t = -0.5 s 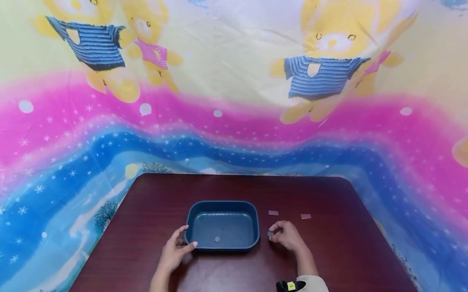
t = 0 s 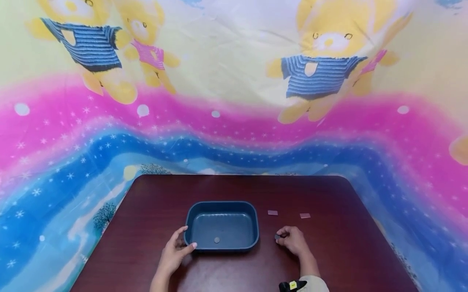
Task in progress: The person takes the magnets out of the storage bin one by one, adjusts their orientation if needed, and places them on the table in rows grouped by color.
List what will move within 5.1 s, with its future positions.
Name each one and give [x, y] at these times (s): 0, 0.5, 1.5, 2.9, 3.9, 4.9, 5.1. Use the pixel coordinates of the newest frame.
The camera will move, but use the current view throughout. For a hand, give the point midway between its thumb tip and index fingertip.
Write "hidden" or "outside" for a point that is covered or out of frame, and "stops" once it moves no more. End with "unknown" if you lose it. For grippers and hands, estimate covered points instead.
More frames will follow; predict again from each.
right hand: [280, 240] [279, 238] [270, 226] [229, 231] [214, 236] stops

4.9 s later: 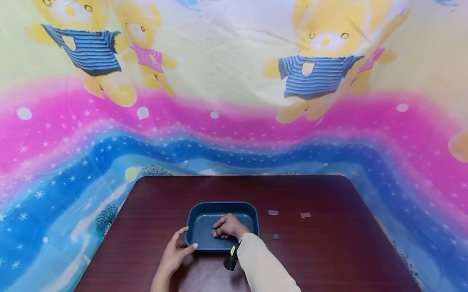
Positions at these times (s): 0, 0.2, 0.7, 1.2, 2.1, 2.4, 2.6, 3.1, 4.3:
gray round magnet: hidden hidden [215, 236] [215, 238] [217, 228] [219, 223] [224, 220] [236, 225] [277, 233]
right hand: [215, 233] [215, 236] [216, 238] [216, 239] [219, 229] [222, 225] [225, 223] [238, 227] [279, 235]

